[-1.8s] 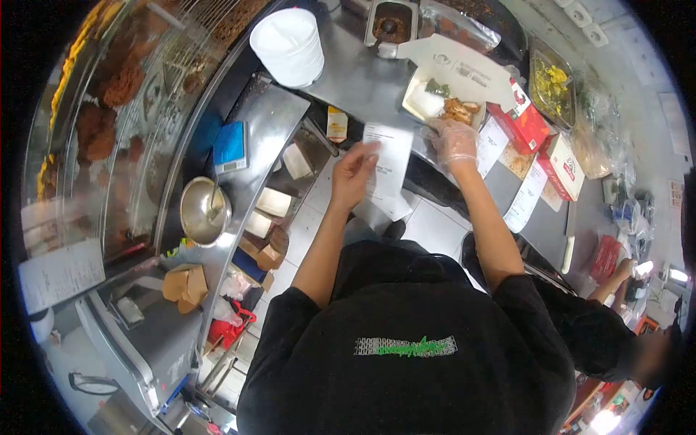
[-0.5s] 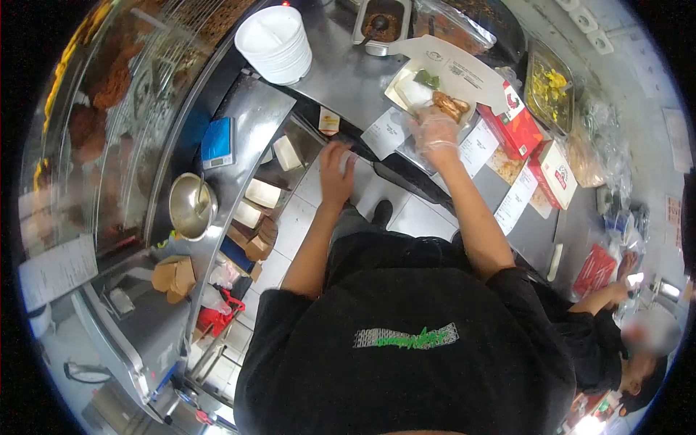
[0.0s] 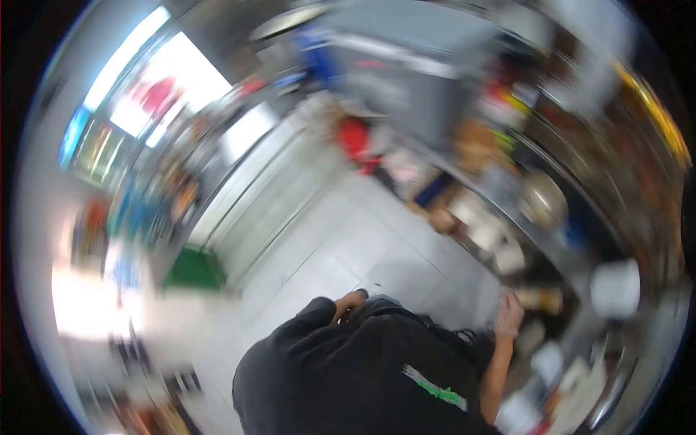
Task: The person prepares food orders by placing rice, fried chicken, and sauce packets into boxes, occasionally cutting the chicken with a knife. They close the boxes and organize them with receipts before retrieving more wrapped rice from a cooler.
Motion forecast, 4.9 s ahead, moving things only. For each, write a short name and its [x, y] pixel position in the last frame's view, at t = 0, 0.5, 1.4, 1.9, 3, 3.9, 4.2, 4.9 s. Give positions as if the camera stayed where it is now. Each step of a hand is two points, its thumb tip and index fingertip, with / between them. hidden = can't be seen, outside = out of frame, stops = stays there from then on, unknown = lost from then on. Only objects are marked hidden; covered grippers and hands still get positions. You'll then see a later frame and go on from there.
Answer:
dark sauce packet: hidden hidden [122, 233] [138, 219] [503, 399] hidden hidden hidden
long Shopee Food receipt: [591, 70] [591, 70] [591, 70] [591, 70] [591, 70] [591, 70] [593, 68] [556, 193]
left hand: [369, 304]/[365, 301] [270, 314]/[272, 313] [126, 234]/[123, 235] [134, 221]/[137, 218] [463, 276]/[467, 275] [567, 107]/[556, 76] [575, 118]/[573, 111] [538, 197]/[541, 196]
right hand: [501, 299]/[498, 296] [268, 207]/[271, 207] [224, 199]/[229, 197] [220, 222]/[227, 221] [502, 403]/[505, 397] [588, 350]/[590, 351] [572, 311]/[575, 309] [582, 189]/[579, 178]

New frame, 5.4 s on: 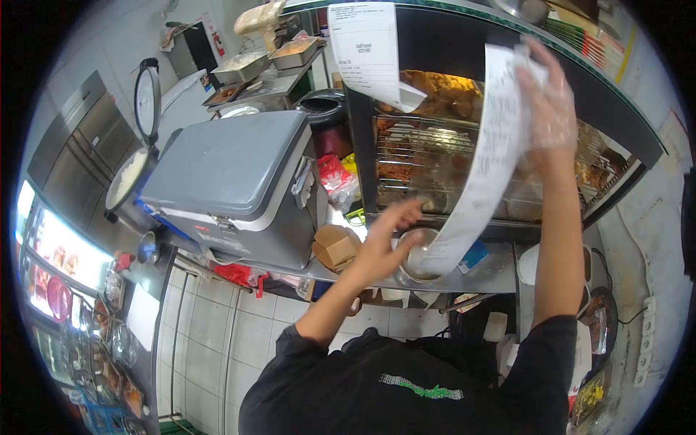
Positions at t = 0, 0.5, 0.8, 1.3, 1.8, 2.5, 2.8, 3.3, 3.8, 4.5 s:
long Shopee Food receipt: [489, 158] [525, 122] [502, 118] [497, 114] [508, 106] [498, 102] [504, 105] [502, 116] stops
left hand: [421, 237]/[419, 205] [528, 59]/[529, 36] [526, 49]/[516, 28] [515, 46]/[505, 20] [370, 138]/[370, 129] [481, 105]/[492, 91] [482, 121]/[488, 111] [451, 212]/[449, 210] [371, 346]/[375, 342] [375, 361]/[370, 356]
right hand: [518, 72]/[519, 51] [524, 35]/[521, 27] [539, 31]/[536, 23] [525, 43]/[526, 30] [534, 39]/[528, 29] [531, 43]/[525, 34] [522, 43]/[520, 27] [567, 221]/[561, 215] [454, 378]/[451, 381] [412, 422]/[409, 420]

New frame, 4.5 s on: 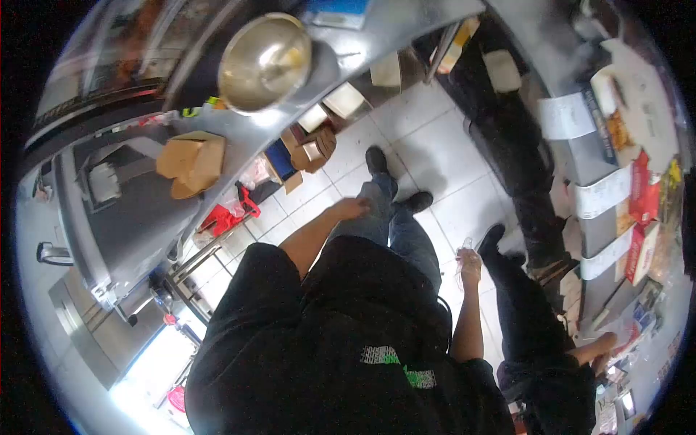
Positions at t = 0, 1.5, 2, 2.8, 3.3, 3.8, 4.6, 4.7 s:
open red takeaway box: hidden [351, 104] [354, 111] [382, 220] [382, 205] [351, 196] [248, 247] [239, 257]
left hand: [370, 206]/[363, 200] [338, 99]/[339, 103] [333, 108]/[329, 106] [379, 234]/[378, 229] [383, 244]/[380, 239] [338, 246]/[339, 241] [249, 280]/[257, 272] [242, 287]/[251, 277]
right hand: [463, 253]/[459, 250] [445, 261]/[442, 260] [459, 235]/[462, 226] [372, 217]/[376, 181] [400, 223]/[397, 210] [399, 204]/[397, 193] [341, 101]/[340, 90] [340, 100]/[341, 90]

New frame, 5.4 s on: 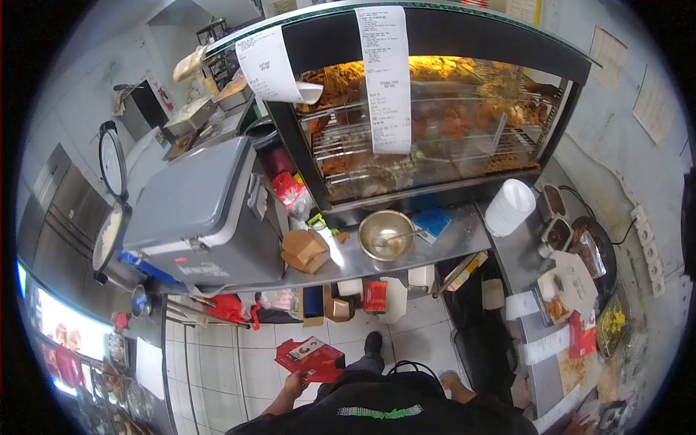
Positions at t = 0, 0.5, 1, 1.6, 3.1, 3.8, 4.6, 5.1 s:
open red takeaway box: [310, 359] [298, 393] [258, 428] [246, 404] [264, 368] [268, 359] [251, 382] [233, 430]
left hand: [304, 371]/[306, 372] [296, 402]/[297, 403] [263, 434]/[262, 434] [241, 410]/[239, 411] [260, 379]/[259, 375] [265, 370]/[261, 370] [251, 397]/[251, 398] [233, 431]/[236, 432]
right hand: [438, 379]/[440, 376] [430, 396]/[431, 394] [345, 358]/[350, 357] [309, 359]/[314, 357] [350, 369]/[355, 367] [357, 369]/[362, 367] [313, 355]/[323, 355] [234, 377]/[236, 377]

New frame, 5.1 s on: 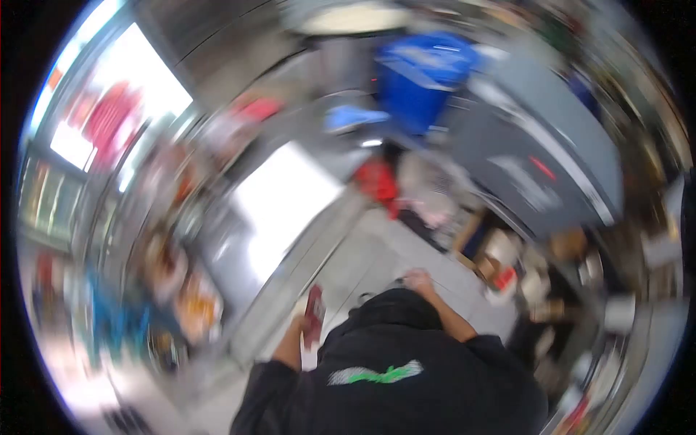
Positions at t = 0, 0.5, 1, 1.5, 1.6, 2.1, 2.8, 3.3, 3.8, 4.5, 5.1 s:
open red takeaway box: [313, 315] [317, 339] [324, 340] [322, 337] [317, 335] [306, 349] [317, 365] [289, 341] [399, 290] [594, 328] [622, 315]
orange sauce packets: hidden hidden hidden [208, 130] [217, 141] [217, 272] [220, 253] [245, 226] [489, 296] [540, 391] [580, 384]
left hand: [315, 318]/[313, 318] [326, 345]/[326, 349] [341, 347]/[338, 349] [339, 341]/[340, 345] [334, 338]/[336, 341] [319, 359]/[321, 360] [324, 376]/[325, 375] [289, 359]/[290, 358] [391, 294]/[392, 292] [601, 321]/[599, 320] [628, 322]/[629, 312]
right hand: [406, 277]/[403, 277] [244, 143]/[248, 150] [184, 165]/[185, 164] [199, 124]/[198, 126] [205, 134]/[204, 136] [204, 281]/[196, 277] [218, 261]/[210, 253] [247, 233]/[245, 230] [500, 306]/[497, 297] [549, 392]/[547, 391] [588, 387]/[587, 384]

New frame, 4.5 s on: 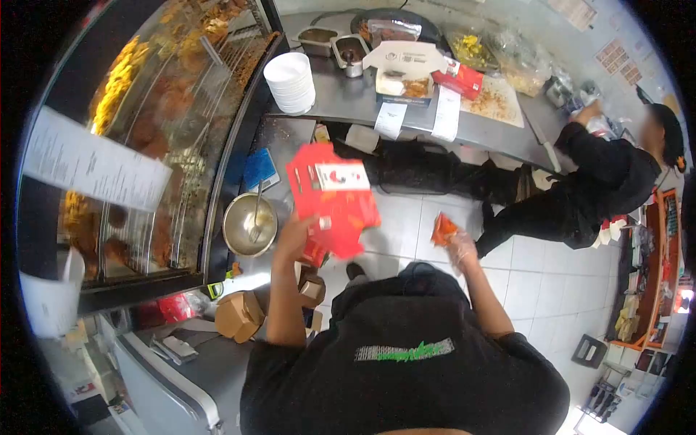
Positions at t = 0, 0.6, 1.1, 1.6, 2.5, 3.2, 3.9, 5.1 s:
short white receipt: [390, 119] [390, 119] [390, 119] [390, 119] [390, 119] [390, 119] [390, 116] [456, 111]
open blue box of rice and chicken: [403, 79] [403, 79] [403, 79] [403, 79] [403, 79] [403, 79] [406, 79] [485, 81]
open red takeaway box: [332, 201] [290, 128] [288, 126] stops
orange sauce packets: [444, 229] [422, 135] [370, 119] [281, 138] [291, 137] stops
closed red takeaway box: [458, 78] [458, 78] [458, 78] [458, 78] [454, 75] [523, 98] stops
white order receipt: [447, 113] [447, 113] [447, 113] [447, 113] [451, 95] [516, 117] [516, 95] [516, 95]
left hand: [316, 217]/[316, 205] [298, 116]/[280, 119] [312, 129]/[293, 122] [304, 143]/[300, 138] [456, 109]/[459, 97] [519, 124]/[519, 111] [397, 111]/[380, 102] [459, 109]/[459, 96]
right hand: [446, 237]/[444, 226] [430, 132]/[423, 126] [379, 110]/[369, 105] [290, 129]/[281, 124] [453, 81]/[454, 60] [521, 97]/[529, 77] [426, 94]/[427, 89] [505, 104]/[502, 102]

